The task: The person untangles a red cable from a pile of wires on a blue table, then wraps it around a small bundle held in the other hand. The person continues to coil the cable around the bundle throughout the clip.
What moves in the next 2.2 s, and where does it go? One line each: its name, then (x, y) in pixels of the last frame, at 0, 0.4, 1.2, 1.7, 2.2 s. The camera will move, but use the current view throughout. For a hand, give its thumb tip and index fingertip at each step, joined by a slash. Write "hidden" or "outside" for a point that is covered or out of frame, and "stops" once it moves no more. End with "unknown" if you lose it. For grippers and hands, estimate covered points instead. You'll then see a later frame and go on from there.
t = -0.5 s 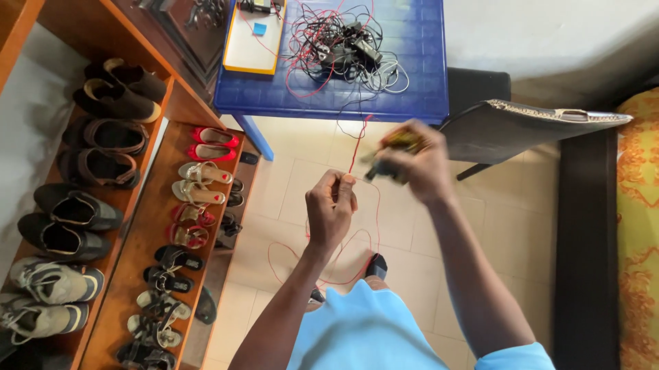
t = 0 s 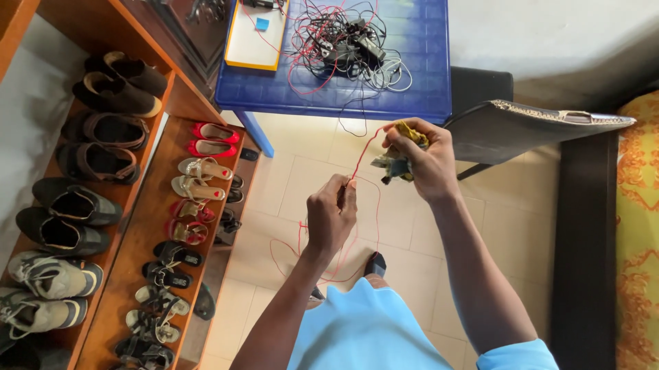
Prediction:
thin red cable: (358, 166) (361, 172) (359, 185) (358, 161) (362, 180)
yellow and black wire stripper: (399, 154) (404, 153) (406, 172) (356, 174) (380, 149)
left hand: (353, 180)/(349, 190) (354, 182)/(352, 189) (339, 191)/(342, 201) (343, 181)/(345, 183) (357, 181)/(352, 192)
right hand: (394, 132)/(388, 129) (390, 141)/(388, 130) (402, 145)/(397, 153) (349, 178)/(348, 169) (370, 144)/(368, 141)

